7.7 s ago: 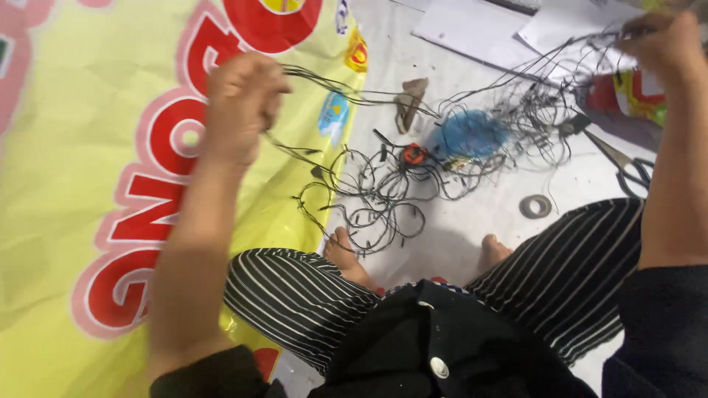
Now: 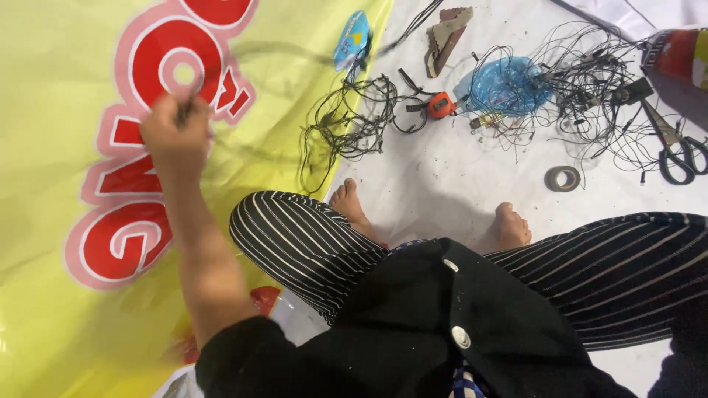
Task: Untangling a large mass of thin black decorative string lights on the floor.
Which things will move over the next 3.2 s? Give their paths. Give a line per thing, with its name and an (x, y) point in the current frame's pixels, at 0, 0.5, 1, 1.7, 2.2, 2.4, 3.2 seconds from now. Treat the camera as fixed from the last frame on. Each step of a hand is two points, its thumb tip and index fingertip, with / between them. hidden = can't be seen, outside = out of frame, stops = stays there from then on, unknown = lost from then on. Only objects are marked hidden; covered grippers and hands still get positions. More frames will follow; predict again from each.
tangled black string lights: (354, 116) (359, 128) (373, 138) (542, 6) (521, 22) (513, 29) (474, 7)
left hand: (202, 108)/(203, 110) (257, 177)/(251, 173) (355, 81)/(359, 43) (455, 11)/(533, 22) (460, 28)/(505, 51) (462, 54)/(491, 51) (436, 26)/(442, 42)

